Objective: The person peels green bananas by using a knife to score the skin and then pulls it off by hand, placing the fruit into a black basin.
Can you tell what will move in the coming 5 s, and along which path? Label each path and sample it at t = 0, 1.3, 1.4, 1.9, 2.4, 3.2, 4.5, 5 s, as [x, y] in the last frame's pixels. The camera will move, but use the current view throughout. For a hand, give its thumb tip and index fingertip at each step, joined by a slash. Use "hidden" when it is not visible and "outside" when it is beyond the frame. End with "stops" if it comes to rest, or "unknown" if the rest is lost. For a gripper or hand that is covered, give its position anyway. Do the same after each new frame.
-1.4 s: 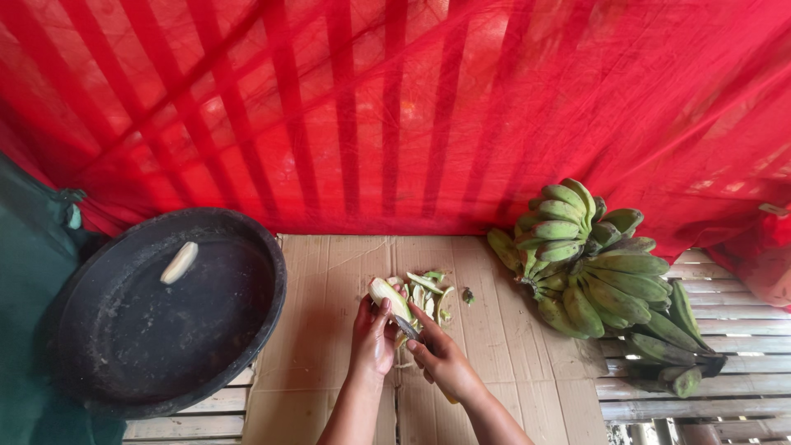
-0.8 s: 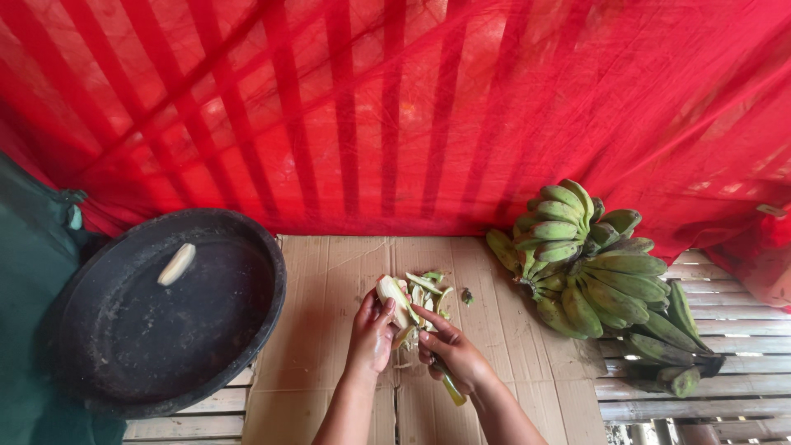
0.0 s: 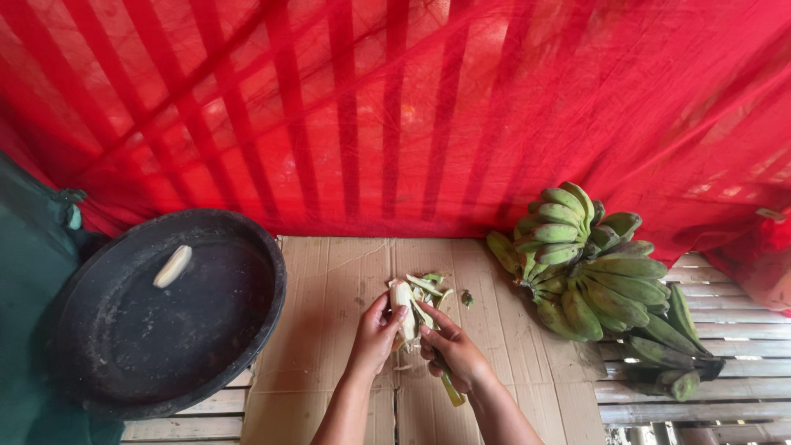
partly peeled green banana: [402, 305] [389, 295] [389, 295] [396, 300] [400, 307] [389, 299] [390, 296] [398, 299]
knife with yellow handle: [439, 362] [421, 339] [422, 345] [436, 355] [435, 355] [439, 335] [427, 334] [433, 345]
left hand: [407, 307]/[405, 289] [382, 297]/[386, 280] [385, 299]/[386, 282] [397, 307]/[390, 279] [408, 311]/[402, 288] [380, 298]/[384, 279] [384, 298]/[387, 277] [398, 303]/[393, 278]
right hand: [423, 328]/[417, 305] [407, 334]/[410, 297] [411, 328]/[410, 299] [419, 328]/[414, 302] [420, 325]/[415, 304] [427, 311]/[434, 291] [415, 326]/[412, 299] [424, 318]/[417, 299]

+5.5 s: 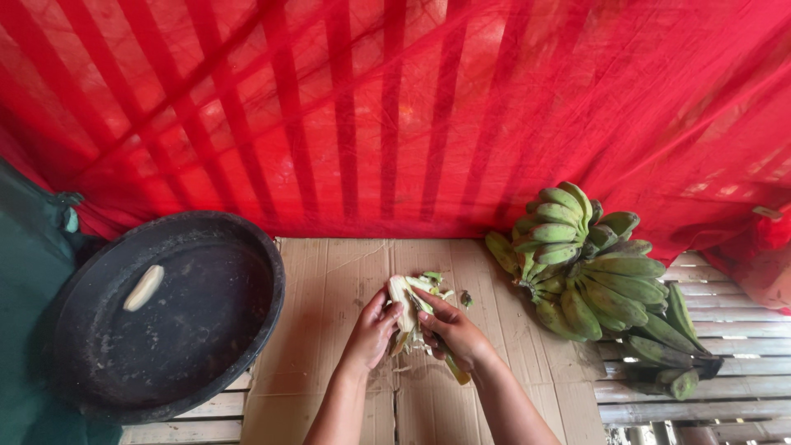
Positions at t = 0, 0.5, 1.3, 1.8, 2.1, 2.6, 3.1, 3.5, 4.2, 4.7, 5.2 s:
partly peeled green banana: [402, 302] [394, 295] [392, 296] [390, 291] [387, 293] [396, 304] [399, 311] [384, 319] [388, 307] [398, 311] [395, 315]
knife with yellow handle: [439, 337] [445, 336] [422, 335] [429, 344] [430, 351] [438, 355] [438, 355] [437, 350] [421, 328] [429, 344] [437, 346]
left hand: [401, 303]/[401, 281] [387, 294]/[395, 281] [382, 293]/[395, 282] [383, 293]/[387, 278] [388, 298]/[381, 275] [400, 313]/[393, 284] [404, 318]/[401, 289] [374, 318]/[383, 296] [380, 303]/[385, 285] [392, 309]/[397, 290] [390, 317]/[394, 291]
right hand: [421, 315]/[413, 291] [434, 299]/[434, 284] [411, 337]/[413, 295] [415, 337]/[411, 297] [416, 324]/[411, 299] [421, 325]/[412, 303] [420, 322]/[411, 304] [419, 321]/[408, 309] [404, 326]/[413, 285] [413, 318]/[411, 290] [425, 307]/[413, 292]

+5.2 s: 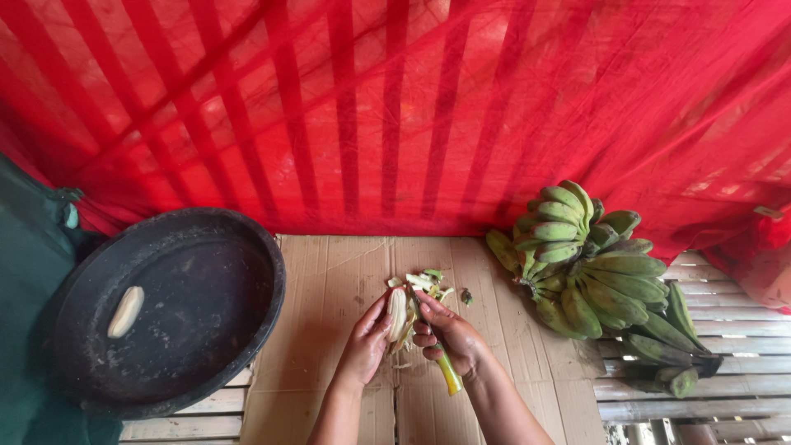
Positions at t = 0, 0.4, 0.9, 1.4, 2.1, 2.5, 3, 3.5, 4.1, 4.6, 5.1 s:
partly peeled green banana: [395, 314] [397, 312] [396, 307] [392, 300] [405, 318] [400, 313] [403, 318] [396, 312] [398, 316] [401, 316] [408, 331]
knife with yellow handle: [438, 345] [437, 347] [447, 334] [415, 336] [430, 318] [424, 329] [433, 322] [420, 351] [427, 346] [425, 349] [434, 335]
left hand: [390, 316]/[394, 290] [404, 318]/[400, 291] [399, 317]/[394, 287] [377, 295]/[392, 278] [391, 307]/[405, 290] [384, 305]/[402, 289] [387, 308]/[404, 295] [379, 302]/[399, 291] [382, 306]/[401, 291] [385, 310]/[401, 294] [393, 315]/[414, 302]
right hand: [425, 306]/[413, 291] [421, 315]/[412, 293] [438, 301]/[425, 285] [402, 346]/[411, 291] [418, 323]/[420, 284] [415, 340]/[419, 287] [423, 327]/[423, 291] [408, 364]/[408, 307] [413, 357]/[408, 310] [416, 364]/[414, 307] [423, 346]/[424, 294]

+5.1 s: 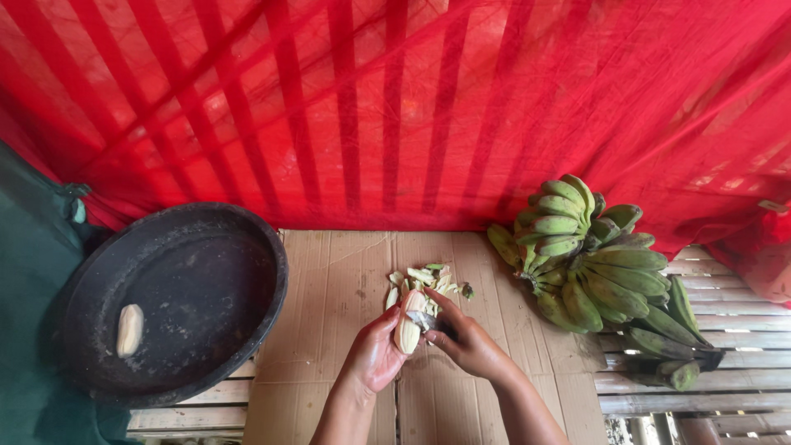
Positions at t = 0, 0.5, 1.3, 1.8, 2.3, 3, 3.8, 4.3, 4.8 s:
knife with yellow handle: [435, 325] [426, 345] [439, 319] [440, 325] [453, 337] [426, 335] [434, 322] [436, 324] [425, 332]
right hand: [424, 336]/[426, 285] [418, 361]/[422, 296] [426, 327]/[422, 291] [433, 332]/[426, 297] [437, 316]/[428, 299] [420, 348]/[429, 290] [425, 323]/[436, 282] [428, 326]/[436, 285] [418, 347]/[428, 290]

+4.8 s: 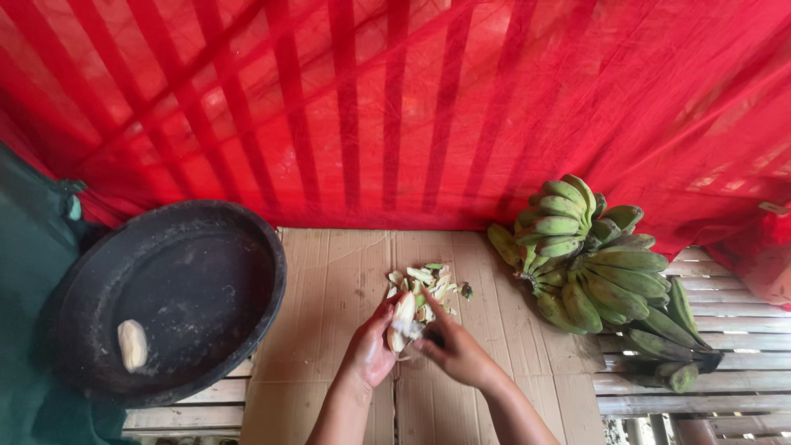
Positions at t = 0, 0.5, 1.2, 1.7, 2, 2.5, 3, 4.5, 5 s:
knife with yellow handle: [424, 333] [415, 347] [414, 348] [442, 330] [420, 334] [423, 324] [431, 321] [442, 350] [432, 322]
right hand: [417, 347]/[427, 290] [402, 361]/[417, 295] [401, 361]/[417, 293] [431, 308]/[428, 289] [416, 344]/[421, 297] [408, 329]/[410, 290] [421, 324]/[415, 302] [425, 328]/[419, 299] [423, 327]/[432, 283]

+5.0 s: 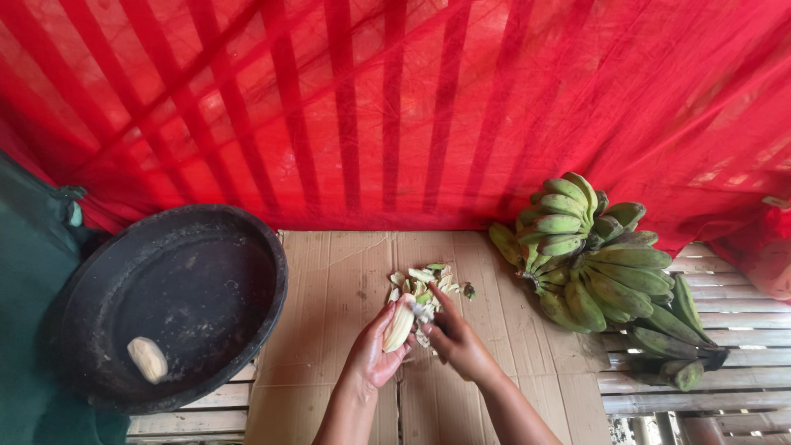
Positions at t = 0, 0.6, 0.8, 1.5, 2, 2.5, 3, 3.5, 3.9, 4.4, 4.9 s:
partly peeled green banana: [399, 323] [392, 314] [394, 317] [401, 328] [402, 334] [400, 342] [398, 341] [395, 346] [393, 345] [390, 309] [393, 304]
knife with yellow handle: [434, 324] [409, 352] [417, 331] [423, 334] [428, 332] [441, 343] [439, 351] [450, 363] [446, 360] [440, 349] [412, 338]
left hand: [390, 304]/[408, 297] [377, 299]/[395, 292] [380, 300]/[396, 289] [389, 305]/[409, 302] [392, 309]/[410, 307] [394, 316]/[407, 318] [395, 314]/[411, 322] [391, 315]/[412, 325] [394, 316]/[407, 328] [377, 291]/[396, 289] [369, 293]/[393, 286]
right hand: [425, 329]/[434, 284] [398, 365]/[409, 302] [405, 340]/[421, 286] [411, 347]/[421, 292] [421, 342]/[420, 304] [429, 336]/[418, 316] [427, 345]/[416, 316] [438, 339]/[415, 325] [426, 339]/[411, 329] [427, 319]/[421, 302] [403, 344]/[412, 305]

